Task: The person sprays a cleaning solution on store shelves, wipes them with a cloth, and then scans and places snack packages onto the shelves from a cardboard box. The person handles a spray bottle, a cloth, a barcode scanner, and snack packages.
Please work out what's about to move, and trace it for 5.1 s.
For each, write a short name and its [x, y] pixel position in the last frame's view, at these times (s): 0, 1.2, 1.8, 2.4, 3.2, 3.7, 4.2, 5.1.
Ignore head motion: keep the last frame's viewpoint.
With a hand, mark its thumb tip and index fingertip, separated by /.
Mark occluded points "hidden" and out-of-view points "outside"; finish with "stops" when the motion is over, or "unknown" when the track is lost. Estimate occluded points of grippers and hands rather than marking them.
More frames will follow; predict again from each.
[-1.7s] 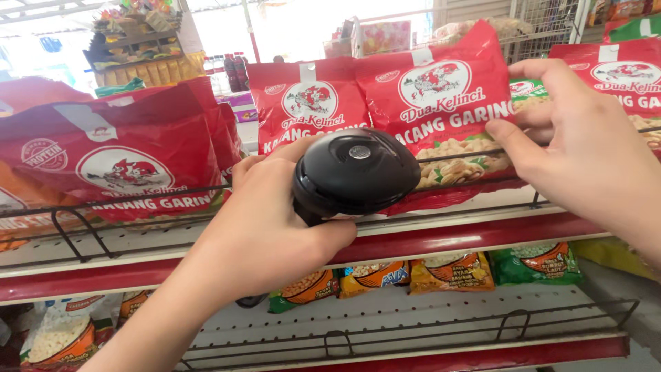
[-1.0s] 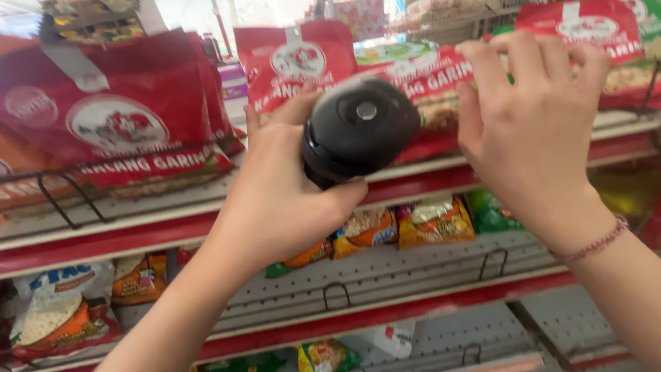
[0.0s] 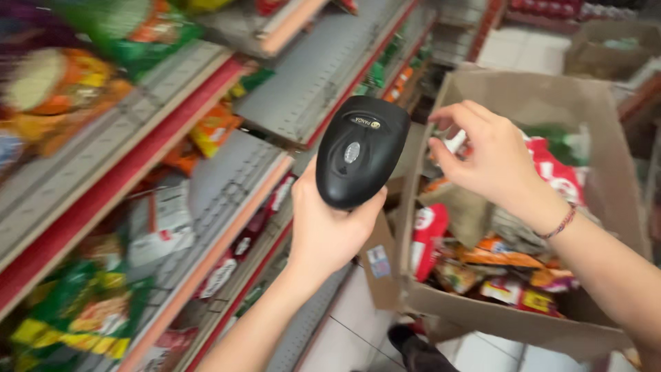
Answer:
black barcode scanner: [358, 152] [438, 143] [390, 178] [295, 251] [287, 321] [262, 350] outside outside
red Dua Kelinci peanut bag: [550, 176] [526, 125] [453, 145] [360, 171] [282, 206] [231, 274] [120, 277] hidden
left hand: [379, 186]/[363, 162] [446, 158]/[452, 138] [406, 210]/[409, 173] [334, 267]/[273, 229] [308, 341]/[288, 304] outside/[264, 330] outside/[105, 339] outside
right hand: [436, 146]/[435, 124] [545, 143]/[538, 129] [524, 141]/[524, 117] [373, 205]/[359, 180] [310, 248]/[303, 220] [284, 324]/[259, 276] [258, 277]/[232, 235] outside

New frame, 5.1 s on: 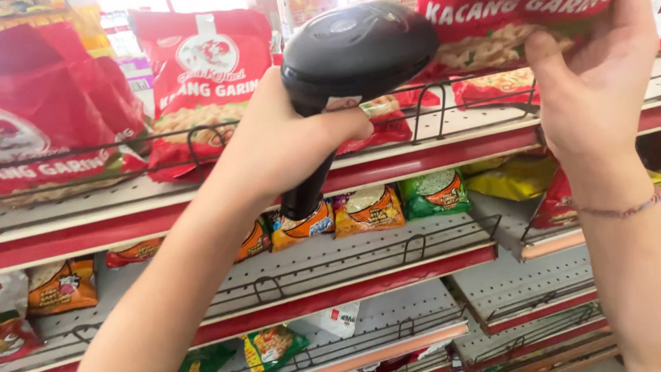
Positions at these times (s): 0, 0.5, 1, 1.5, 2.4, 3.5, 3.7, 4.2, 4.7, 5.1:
black barcode scanner: [353, 62] [415, 46] [426, 53] [386, 66] [439, 335] outside outside outside outside outside
red Dua Kelinci peanut bag: [506, 26] outside [446, 64] [455, 79] hidden hidden hidden hidden hidden hidden
red Dua Kelinci peanut bag: outside outside outside outside outside outside outside outside outside [465, 326]
left hand: [362, 124]/[350, 114] [412, 100]/[413, 87] [421, 102]/[410, 102] [409, 84]/[394, 49] outside outside outside outside outside outside
right hand: [526, 44]/outside [492, 39]/outside [495, 67]/[481, 46] [486, 62]/[497, 48] outside outside outside outside outside [457, 370]/[461, 339]

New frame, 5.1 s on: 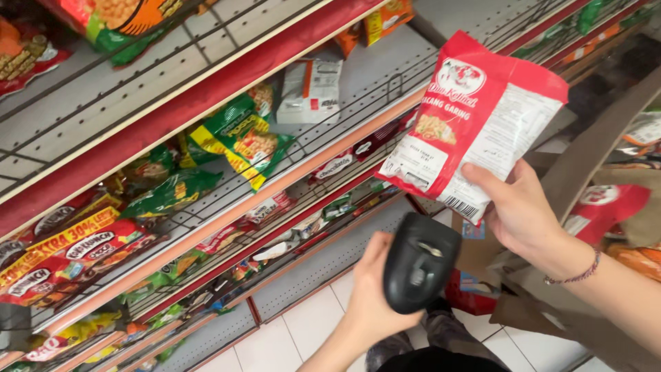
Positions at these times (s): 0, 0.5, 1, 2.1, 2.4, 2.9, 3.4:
black barcode scanner: [420, 262] [386, 272] [335, 241] outside hidden hidden hidden
red Dua Kelinci peanut bag: [473, 126] [433, 133] [309, 157] hidden hidden hidden hidden
left hand: [422, 295]/[410, 246] [391, 301]/[382, 252] [351, 279]/[317, 206] [247, 12]/outside unknown
right hand: [469, 168]/[468, 141] [422, 185]/[436, 153] [377, 251]/[362, 210] outside unknown

